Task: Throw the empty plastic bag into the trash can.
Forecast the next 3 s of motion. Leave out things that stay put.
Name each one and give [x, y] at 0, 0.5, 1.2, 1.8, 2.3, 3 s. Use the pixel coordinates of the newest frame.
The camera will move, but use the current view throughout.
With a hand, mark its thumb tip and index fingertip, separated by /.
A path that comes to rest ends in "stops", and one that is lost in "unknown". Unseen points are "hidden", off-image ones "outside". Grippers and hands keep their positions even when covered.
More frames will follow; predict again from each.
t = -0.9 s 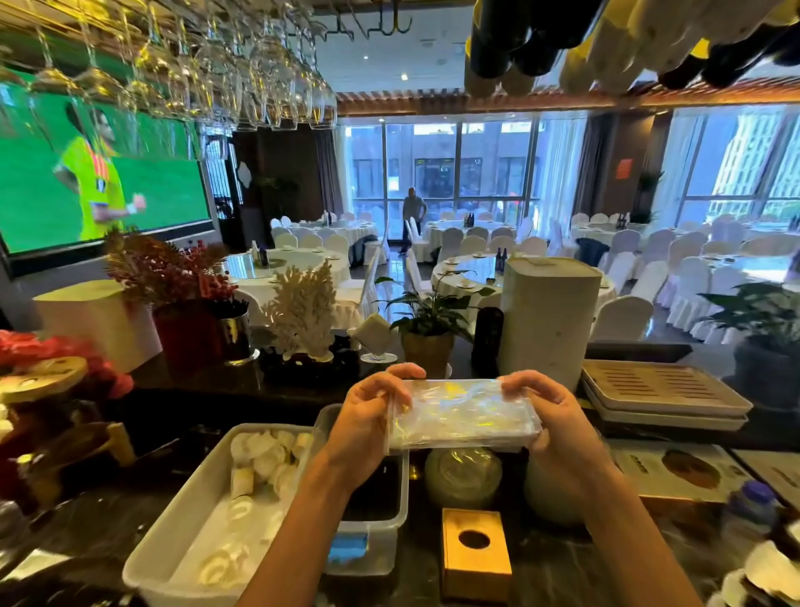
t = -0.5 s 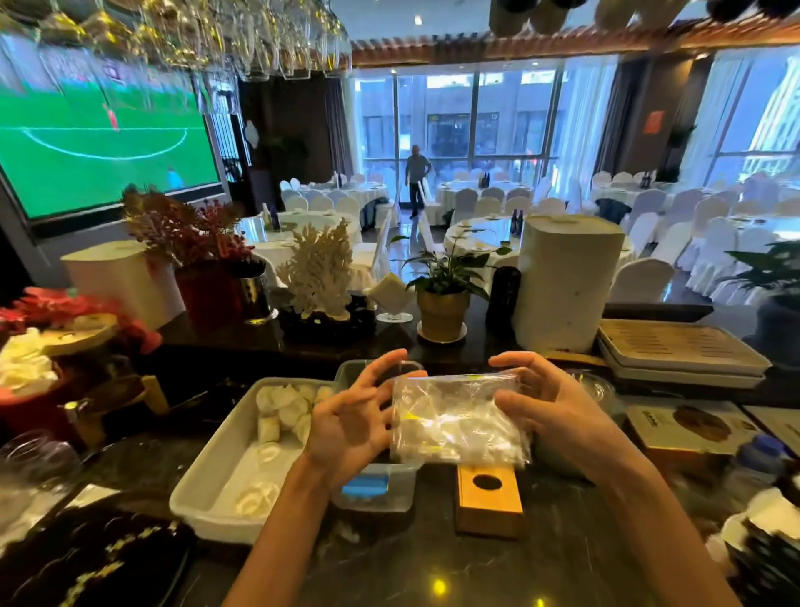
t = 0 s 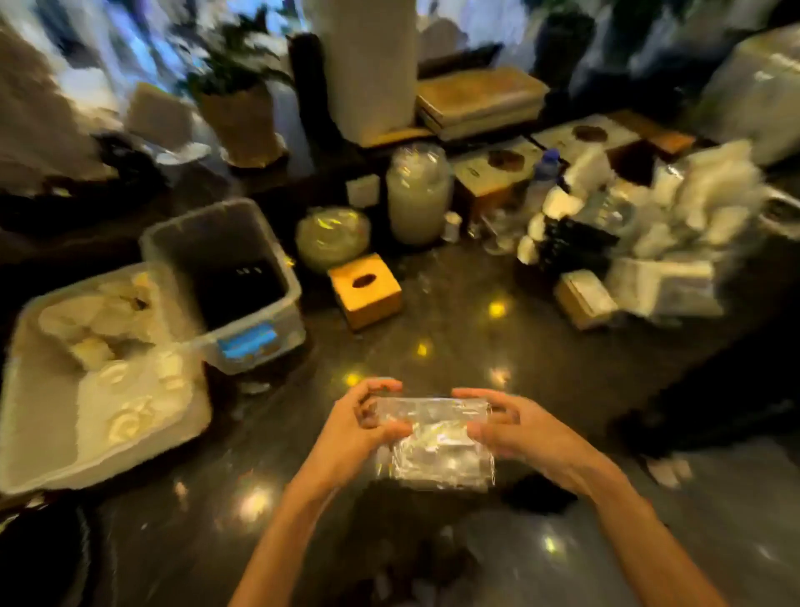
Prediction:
clear plastic bag: [435, 442] outside [579, 522] [595, 514] hidden hidden
black trash bag: [538, 493] [538, 493] [538, 493] [531, 519] [534, 521] [539, 518]
left hand: [412, 440]/[403, 394] [578, 596]/[582, 591] [561, 484]/[568, 464] [553, 485]/[537, 471] [554, 491]/[551, 482] [547, 483]/[538, 478]
right hand: [467, 436]/[454, 399] outside [600, 542]/[599, 537] [613, 536]/[607, 521] [576, 526]/[576, 519] [558, 530]/[582, 512]

